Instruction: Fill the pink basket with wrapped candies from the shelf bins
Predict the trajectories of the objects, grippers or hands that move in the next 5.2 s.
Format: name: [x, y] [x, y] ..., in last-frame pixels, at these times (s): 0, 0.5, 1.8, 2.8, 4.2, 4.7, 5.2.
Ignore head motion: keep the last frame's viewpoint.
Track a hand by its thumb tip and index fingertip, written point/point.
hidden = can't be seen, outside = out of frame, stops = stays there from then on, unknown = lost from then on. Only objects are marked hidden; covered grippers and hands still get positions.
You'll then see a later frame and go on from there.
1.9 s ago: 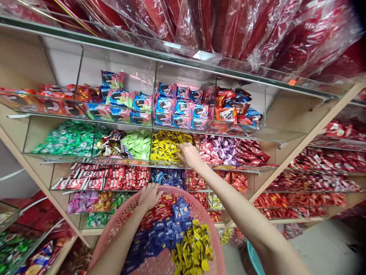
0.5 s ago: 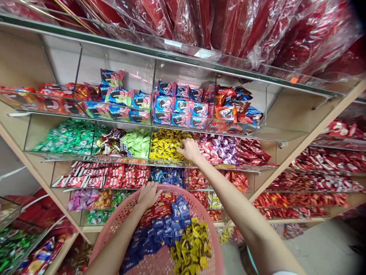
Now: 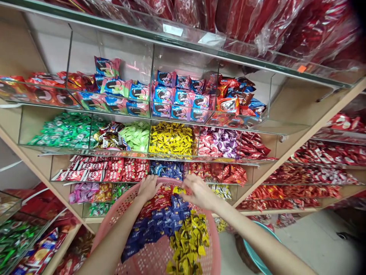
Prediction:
pink plastic basket: [157, 235] [156, 239] [157, 230] [157, 235] [155, 232] [157, 227] [155, 230]
handful of yellow wrapped candies: [179, 191] [191, 229] hidden hidden hidden hidden hidden
handful of yellow wrapped candies: hidden hidden [178, 142] [179, 148] [186, 229] hidden hidden
right hand: [182, 193]/[184, 190] [197, 261]/[196, 250] [177, 145]/[176, 140] [178, 147]/[179, 149] [198, 243]/[194, 242] [181, 143]/[176, 138] [182, 144]/[179, 142]

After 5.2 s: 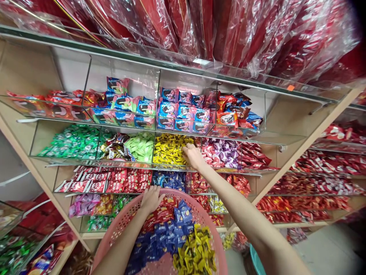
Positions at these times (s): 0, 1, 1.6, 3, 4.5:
pink plastic basket: [159, 245] [159, 253] [159, 250] [160, 245] [158, 254]
handful of yellow wrapped candies: [185, 150] [183, 259] hidden hidden hidden
handful of yellow wrapped candies: hidden hidden hidden [184, 154] [196, 240]
right hand: [185, 154]/[183, 152] outside/[185, 274] outside/[186, 274] [185, 158]/[183, 152] [203, 254]/[194, 244]

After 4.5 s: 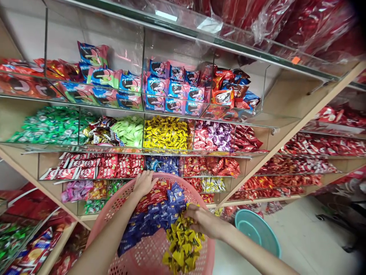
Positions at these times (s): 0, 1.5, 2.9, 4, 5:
pink plastic basket: [152, 231] [148, 237] [255, 240] [267, 217] [255, 221]
left hand: [157, 178]/[154, 175] [161, 182]/[156, 179] [240, 189]/[228, 183] [236, 179]/[223, 176] [226, 175]/[218, 177]
right hand: [192, 229]/[185, 221] [219, 243]/[221, 237] [334, 260]/[321, 250] [313, 204]/[301, 201] [295, 204]/[290, 197]

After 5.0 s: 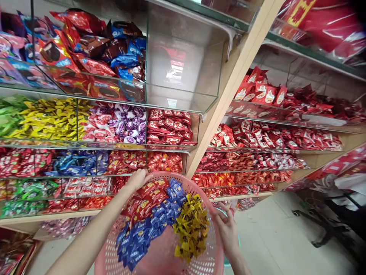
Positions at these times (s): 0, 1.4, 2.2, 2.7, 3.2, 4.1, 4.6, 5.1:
handful of red wrapped candies: hidden [173, 162] [175, 230] [167, 240] [170, 233] [163, 247] [166, 240] [165, 237]
right hand: [214, 211]/[219, 201] [170, 165]/[169, 167] [174, 231]/[172, 232] [174, 256]/[169, 265] [179, 239]/[178, 244] [171, 243]/[166, 247] [165, 269]/[164, 271] unknown

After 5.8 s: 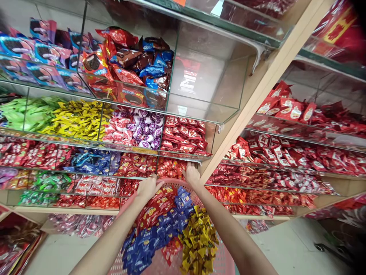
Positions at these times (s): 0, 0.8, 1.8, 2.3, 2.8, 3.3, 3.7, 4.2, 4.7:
pink plastic basket: [170, 238] [168, 249] [168, 251] [168, 250] [168, 246] [166, 240] [166, 239] [167, 241] [165, 247]
handful of red wrapped candies: [188, 168] [182, 237] outside hidden hidden hidden hidden hidden hidden
handful of red wrapped candies: hidden hidden hidden hidden hidden [177, 172] [172, 173] [171, 177] [170, 202]
right hand: [184, 170]/[187, 162] [188, 236]/[187, 234] outside unknown

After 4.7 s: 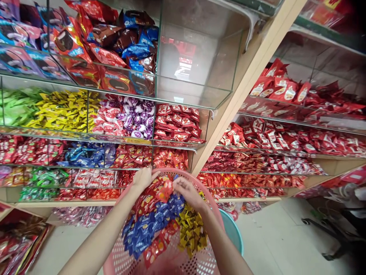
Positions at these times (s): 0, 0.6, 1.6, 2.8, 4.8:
handful of red wrapped candies: [165, 189] [173, 249] [173, 242] stops
right hand: [176, 181]/[175, 184] [162, 255]/[167, 246] [181, 250]/[171, 239] [186, 260]/[183, 242] unknown

